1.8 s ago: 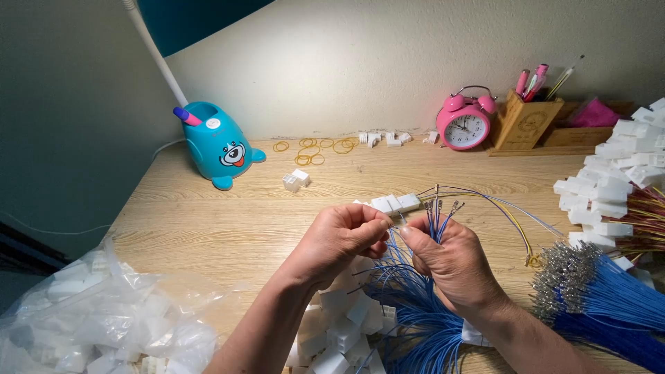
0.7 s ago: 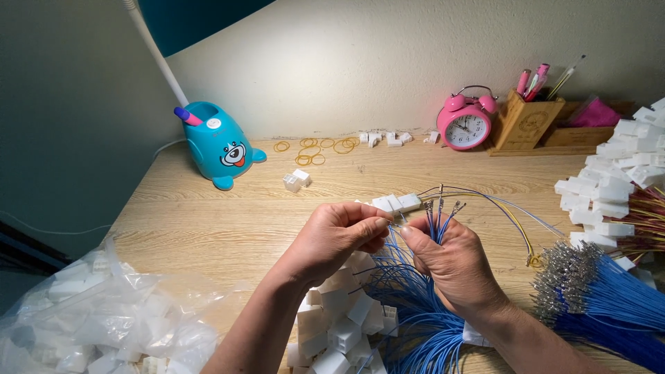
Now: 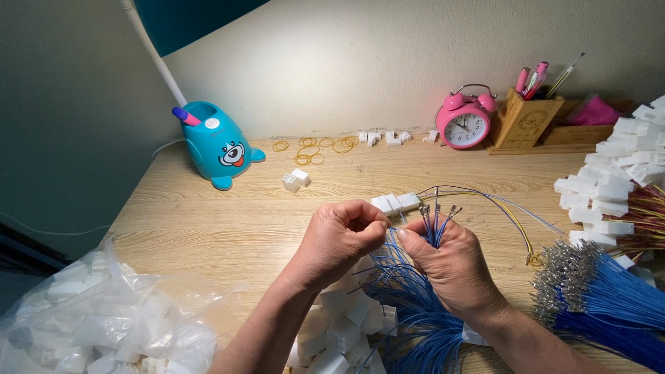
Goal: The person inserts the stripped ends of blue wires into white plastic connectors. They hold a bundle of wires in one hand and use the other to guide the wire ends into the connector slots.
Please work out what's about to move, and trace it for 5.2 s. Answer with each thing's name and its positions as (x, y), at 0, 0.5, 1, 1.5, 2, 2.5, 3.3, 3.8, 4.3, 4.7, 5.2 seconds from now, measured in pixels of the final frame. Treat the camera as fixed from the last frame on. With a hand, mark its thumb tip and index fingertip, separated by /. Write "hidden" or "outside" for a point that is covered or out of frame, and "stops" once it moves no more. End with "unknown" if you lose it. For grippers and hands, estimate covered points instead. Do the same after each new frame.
bundle of blue wires with white connectors: (416, 301) (416, 302) (406, 283) (404, 286) (401, 284) (408, 290) (412, 297) stops
white plastic connector: (291, 182) (291, 182) (291, 182) (291, 182) (283, 177) (339, 190) (369, 201) (373, 202) (379, 207) stops
left hand: (383, 229)/(387, 234) (386, 220)/(387, 225) (286, 176)/(294, 168) (286, 182)/(289, 175) (289, 180)/(288, 169) (342, 195)/(349, 177) (363, 201)/(367, 187) (368, 205)/(372, 189) (379, 210)/(382, 195) (382, 211)/(383, 201) (379, 209)/(378, 199)
right hand: (401, 233)/(405, 236) (404, 228)/(408, 231) (413, 218)/(411, 222) (410, 218)/(415, 226) (407, 220)/(410, 224) (407, 221)/(406, 225) (404, 222)/(406, 234) (403, 223)/(407, 236) (404, 224)/(406, 235) (407, 222)/(407, 229) (401, 226)/(401, 228)

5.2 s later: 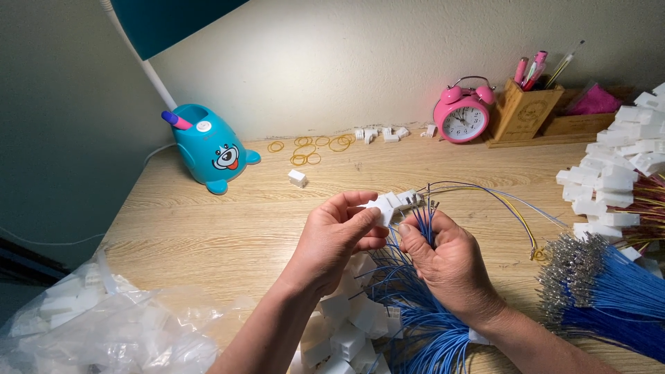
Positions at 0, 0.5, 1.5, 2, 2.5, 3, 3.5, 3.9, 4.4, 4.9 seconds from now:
white plastic connector: (379, 213) (383, 217) (386, 221) (385, 219) (388, 224) (390, 225) (389, 221) (390, 223) stops
left hand: (380, 211)/(378, 201) (384, 215)/(382, 203) (385, 218)/(384, 206) (383, 216)/(383, 203) (387, 220)/(386, 207) (389, 224)/(388, 208) (386, 221)/(386, 204) (385, 225)/(387, 205) (386, 228)/(390, 210) (388, 229)/(389, 211)
right hand: (404, 227)/(403, 229) (409, 226)/(408, 230) (407, 231)/(408, 237) (404, 231)/(404, 231) (405, 233)/(405, 239) (406, 234)/(406, 239) (405, 235)/(402, 234) (403, 232)/(403, 238) (403, 240)/(408, 246) (404, 240)/(411, 251)

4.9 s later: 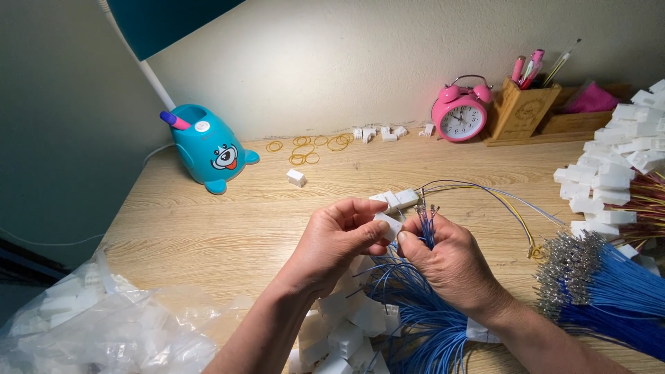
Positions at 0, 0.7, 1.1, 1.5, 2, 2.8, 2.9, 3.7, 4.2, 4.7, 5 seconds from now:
white plastic connector: (388, 226) (387, 224) (388, 225) (389, 227) (385, 223) (377, 215) (379, 217) (387, 224) (390, 227) (382, 217) (382, 219)
left hand: (386, 227)/(386, 209) (384, 222)/(387, 208) (387, 224)/(387, 210) (387, 224)/(386, 211) (383, 220)/(384, 211) (376, 213)/(374, 203) (378, 215)/(376, 203) (385, 222)/(384, 210) (388, 225)/(386, 212) (378, 216)/(379, 202) (379, 218)/(378, 203)
right hand: (401, 238)/(408, 249) (402, 232)/(405, 234) (403, 231)/(404, 238) (403, 233)/(403, 237) (401, 231)/(404, 241) (402, 228)/(403, 241) (402, 229)/(404, 242) (401, 233)/(405, 238) (403, 233)/(406, 242) (397, 229)/(393, 234) (401, 228)/(399, 232)

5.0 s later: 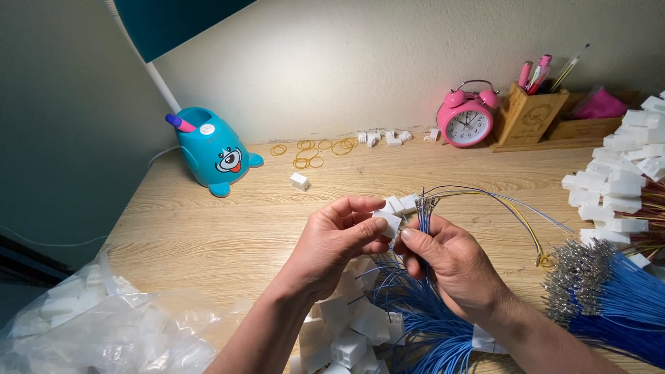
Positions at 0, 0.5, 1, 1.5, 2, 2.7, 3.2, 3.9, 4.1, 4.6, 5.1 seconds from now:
white plastic connector: (387, 223) (388, 224) (389, 227) (392, 230) (394, 229) (392, 229) (394, 229) (366, 206) (318, 191) (303, 207) (286, 224)
left hand: (383, 223)/(383, 208) (385, 222)/(384, 209) (387, 224)/(387, 212) (391, 227)/(391, 214) (391, 226)/(390, 212) (391, 227)/(390, 212) (391, 226)/(391, 213) (360, 202)/(363, 191) (312, 188)/(315, 175) (317, 194)/(315, 178) (383, 234)/(392, 230)
right hand: (405, 234)/(403, 238) (404, 239)/(405, 234) (407, 241)/(410, 239) (409, 241)/(412, 243) (410, 240)/(413, 246) (408, 243)/(416, 248) (410, 239)/(416, 246) (412, 230)/(414, 236) (412, 231)/(413, 236) (404, 232)/(404, 234) (405, 241)/(406, 237)

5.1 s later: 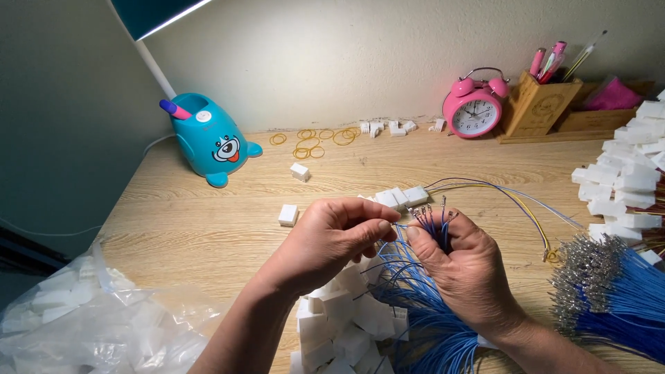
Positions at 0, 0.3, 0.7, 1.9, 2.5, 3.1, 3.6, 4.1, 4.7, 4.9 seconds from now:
left hand: (390, 226)/(399, 222) (393, 232)/(399, 233) (395, 227)/(398, 235) (398, 224)/(402, 225) (405, 225)/(410, 223) (404, 224)/(408, 221) (411, 225)/(410, 222) (411, 226)/(413, 224) stops
right hand: (412, 234)/(412, 230) (415, 237)/(417, 236) (416, 235)/(418, 235) (420, 234)/(422, 239) (419, 234)/(419, 239) (420, 234)/(418, 231) (425, 230)/(425, 233) (426, 231)/(428, 240) stops

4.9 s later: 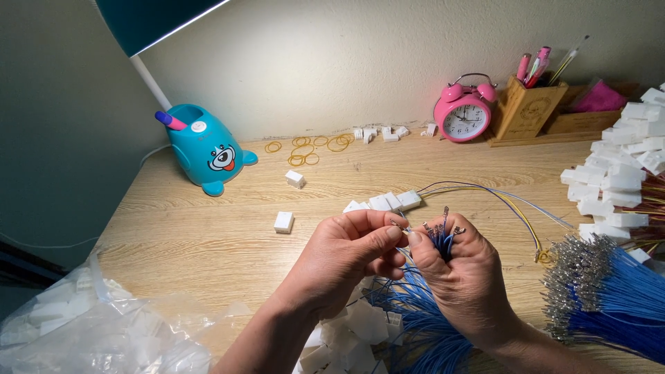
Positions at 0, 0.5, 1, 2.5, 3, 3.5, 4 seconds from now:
left hand: (400, 232)/(406, 229) (400, 231)/(405, 229) (400, 231)/(405, 230) (389, 245)/(386, 253) (395, 228)/(401, 235) (397, 231)/(398, 241) (399, 236)/(397, 241)

